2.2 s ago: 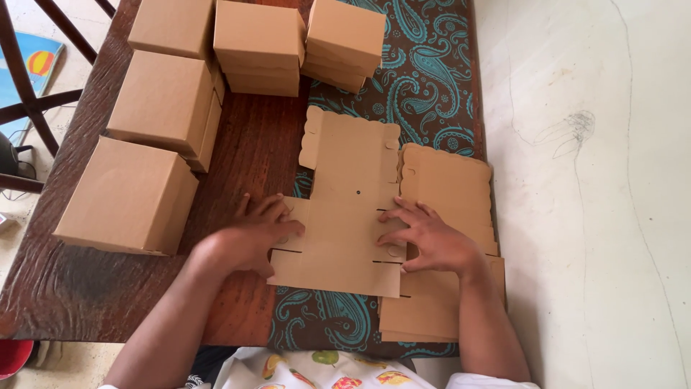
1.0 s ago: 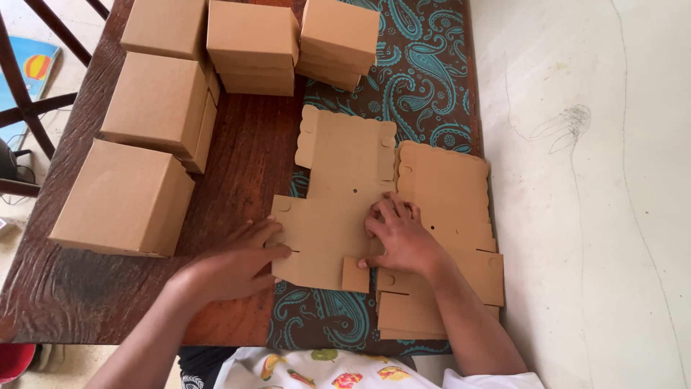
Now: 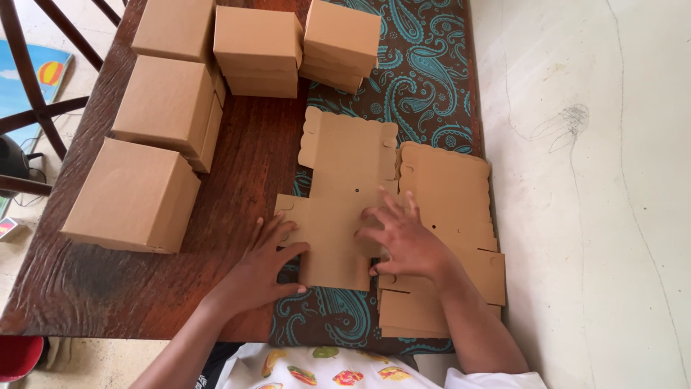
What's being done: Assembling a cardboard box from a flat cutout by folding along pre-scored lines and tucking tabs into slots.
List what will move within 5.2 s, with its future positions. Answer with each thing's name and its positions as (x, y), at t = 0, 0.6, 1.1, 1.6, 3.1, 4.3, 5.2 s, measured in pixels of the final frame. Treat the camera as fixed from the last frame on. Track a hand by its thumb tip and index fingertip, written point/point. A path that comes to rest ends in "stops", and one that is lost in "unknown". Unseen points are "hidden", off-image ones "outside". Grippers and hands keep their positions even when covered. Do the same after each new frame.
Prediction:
left hand: (310, 290)/(312, 250) (298, 290)/(291, 263) (333, 229)/(328, 219) (368, 162)/(370, 156) (367, 154)/(367, 140) (368, 159)/(380, 130) (369, 162)/(381, 132)
right hand: (368, 276)/(359, 237) (381, 266)/(381, 266) (374, 244)/(368, 240) (372, 233)/(370, 212) (370, 150)/(381, 114) (388, 143)/(389, 121) (384, 136)/(380, 121)

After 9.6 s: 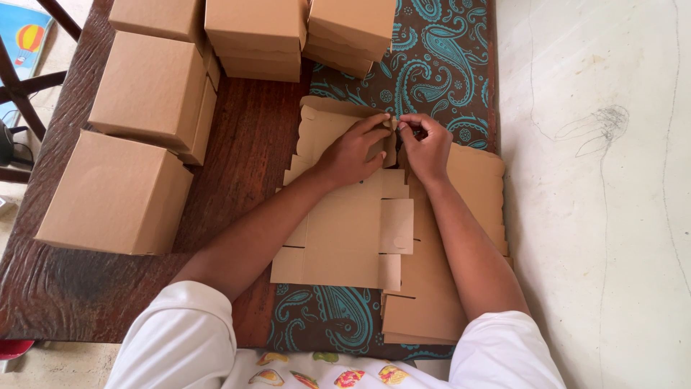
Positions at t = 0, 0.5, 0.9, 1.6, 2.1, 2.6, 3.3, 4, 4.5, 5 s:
left hand: (382, 154)/(389, 135) (382, 156)/(390, 136) (384, 156)/(392, 134) (388, 155)/(391, 131) (349, 110)/(353, 99) (311, 119)/(312, 94) (310, 113)/(311, 103) (320, 115)/(320, 105) (314, 114)/(320, 108) (301, 116)/(305, 102)
right hand: (405, 125)/(400, 118) (403, 125)/(399, 118) (401, 126)/(396, 118) (395, 124)/(389, 118) (403, 129)/(401, 122) (362, 134)/(361, 115) (314, 172)/(307, 137) (317, 170)/(311, 143) (321, 155)/(320, 114) (323, 156)/(314, 119)

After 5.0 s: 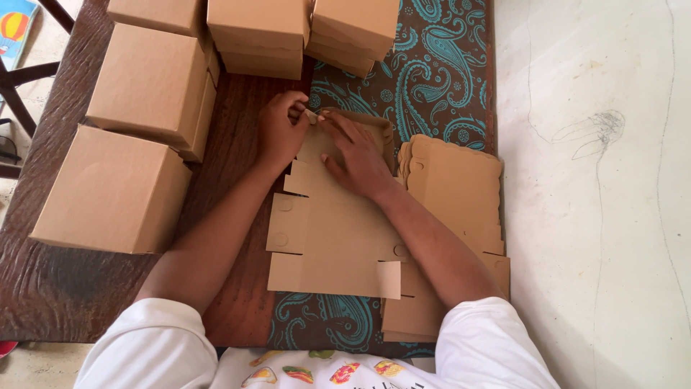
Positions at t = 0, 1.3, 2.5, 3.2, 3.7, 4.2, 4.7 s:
left hand: (302, 114)/(306, 100) (313, 113)/(312, 104) (314, 115)/(314, 111) (314, 113)/(316, 110) (315, 112)/(317, 106) (313, 110)/(315, 107) (368, 199)/(366, 189)
right hand: (324, 155)/(316, 118) (322, 156)/(319, 116) (322, 159)/(318, 125) (320, 159)/(315, 121) (320, 165)/(318, 123) (329, 162)/(325, 127) (392, 119)/(384, 109)

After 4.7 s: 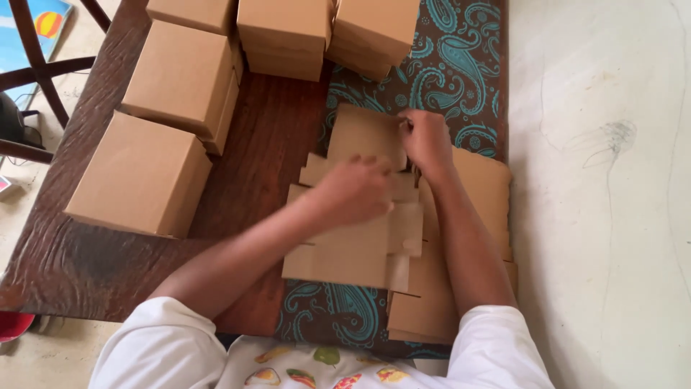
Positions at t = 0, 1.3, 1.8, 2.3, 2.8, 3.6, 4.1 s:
brown cardboard box cutout: (355, 198) (359, 168) (363, 167) stops
left hand: (382, 197)/(380, 187) (392, 199)/(394, 162) (392, 173)/(408, 146) (396, 183)/(410, 167) (393, 192)/(412, 164) (399, 190)/(412, 169) (398, 189)/(412, 169)
right hand: (408, 122)/(400, 112) (408, 158)/(409, 149) (407, 177)/(411, 177) (405, 179)/(407, 179) (403, 179)/(407, 178) (419, 164)/(420, 155) (413, 177)/(414, 163)

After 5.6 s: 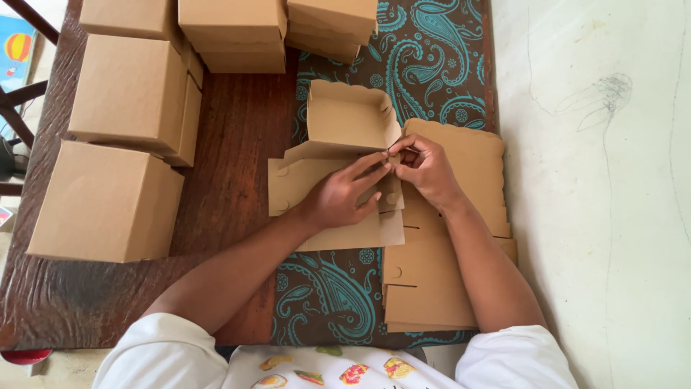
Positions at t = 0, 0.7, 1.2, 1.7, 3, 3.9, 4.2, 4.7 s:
left hand: (377, 193)/(393, 165) (374, 185)/(384, 167) (373, 184)/(381, 170) (374, 186)/(382, 172) (375, 191)/(388, 173) (342, 163)/(342, 161) (295, 170)/(295, 162) (313, 182)/(303, 173)
right hand: (391, 167)/(394, 149) (400, 168)/(399, 156) (398, 167)/(398, 155) (394, 168)/(396, 158) (393, 167)/(393, 150) (390, 160)/(394, 151) (391, 159)/(394, 151) (316, 196)/(315, 145)

